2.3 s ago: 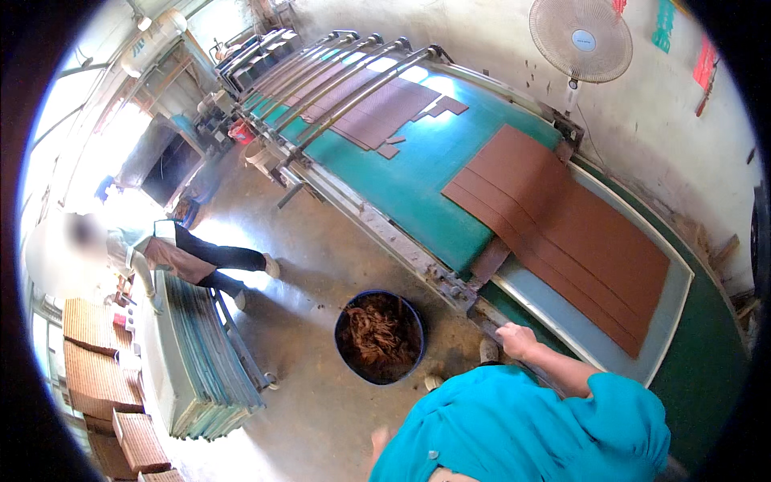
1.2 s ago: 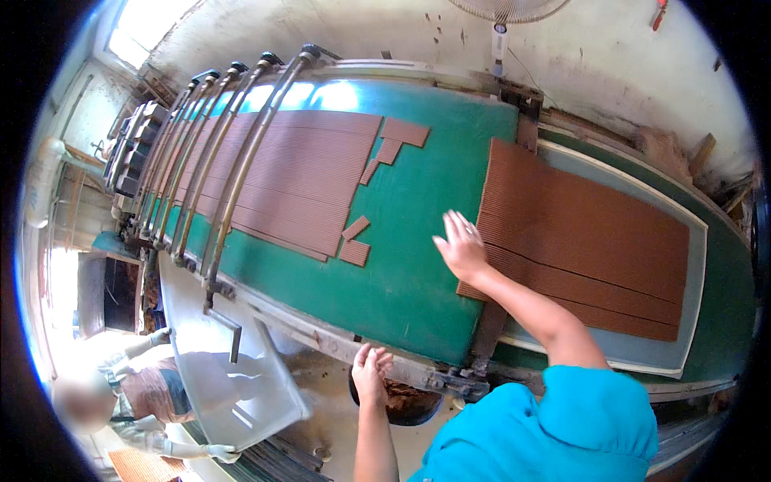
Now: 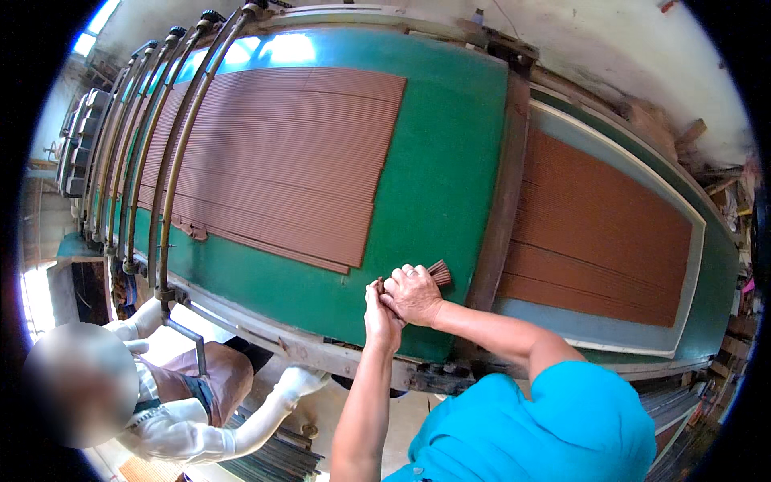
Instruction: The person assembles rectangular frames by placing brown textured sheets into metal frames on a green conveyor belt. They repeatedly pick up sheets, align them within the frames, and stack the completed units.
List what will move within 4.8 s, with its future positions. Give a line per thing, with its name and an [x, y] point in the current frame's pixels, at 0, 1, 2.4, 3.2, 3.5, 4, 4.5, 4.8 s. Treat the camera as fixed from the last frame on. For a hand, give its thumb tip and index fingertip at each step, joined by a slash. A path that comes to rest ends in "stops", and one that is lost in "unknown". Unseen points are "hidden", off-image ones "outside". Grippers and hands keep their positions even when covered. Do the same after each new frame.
wood-framed mesh tray with brown sheet: [590, 235] [590, 235] [675, 290] [628, 448] [630, 473] [633, 479] [634, 471] [637, 469]
left hand: [369, 287]/[385, 278] [411, 395]/[409, 383] [634, 172]/[614, 165] [605, 432]/[606, 412] [618, 473]/[625, 456] [662, 417]/[654, 413] [641, 429]/[636, 419] [642, 438]/[641, 431]
right hand: [384, 300]/[394, 291] [526, 382]/[526, 371] [617, 381]/[605, 380] [582, 479]/[568, 478] outside outside outside outside

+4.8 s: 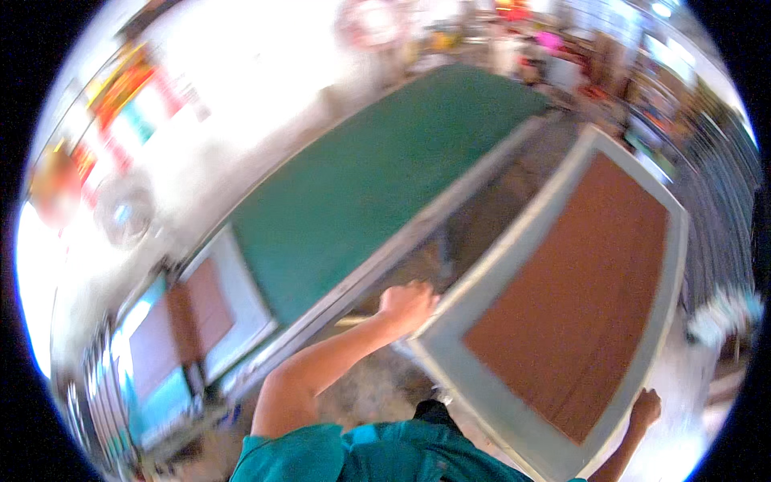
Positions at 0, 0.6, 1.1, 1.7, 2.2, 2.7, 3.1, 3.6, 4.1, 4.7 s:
wood-framed mesh tray with brown sheet: [576, 289] [592, 288] stops
bunch of brown ribbed offcuts: hidden hidden [117, 358] [117, 358] [117, 358] [117, 358] [117, 358] [117, 358] [123, 337] [137, 326]
left hand: [433, 301]/[417, 302] [299, 472]/[300, 475] outside [263, 473]/[266, 473] outside outside outside [165, 416]/[172, 419] [162, 400]/[171, 403] [168, 393]/[177, 397]
right hand: [640, 391]/[642, 397] [373, 355]/[386, 354] [297, 377]/[305, 373] [278, 362]/[287, 360] [273, 366]/[277, 369] [265, 383]/[271, 383] [234, 357]/[239, 358] [151, 389]/[146, 384] [144, 361]/[140, 353] [148, 318]/[153, 314]

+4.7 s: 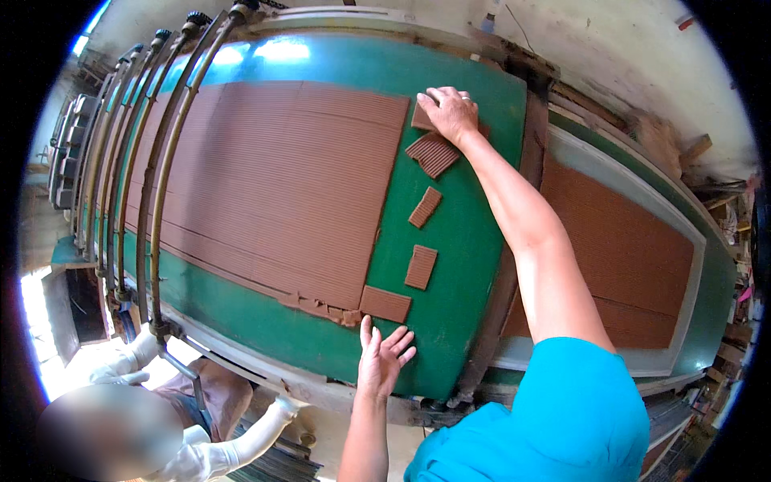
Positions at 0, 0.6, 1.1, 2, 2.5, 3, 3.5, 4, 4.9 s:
gray-framed mesh tray with brown sheet: [608, 259] [608, 259] [608, 259] [608, 259] [662, 292] [658, 401] [618, 474] outside [626, 479]
bunch of brown ribbed offcuts: [434, 147] [356, 471] hidden hidden hidden hidden hidden hidden hidden
left hand: [373, 330]/[367, 317] [347, 464]/[343, 438] [375, 440]/[376, 434] [596, 162]/[590, 137] [614, 159]/[591, 149] [610, 294]/[599, 303] [585, 381]/[575, 380] [646, 431]/[640, 422] [632, 443]/[631, 435]
right hand: [420, 106]/[428, 99] [377, 472]/[368, 458] [446, 423]/[445, 414] [559, 360]/[541, 366] [595, 382]/[580, 386] [604, 457]/[591, 455] outside outside outside

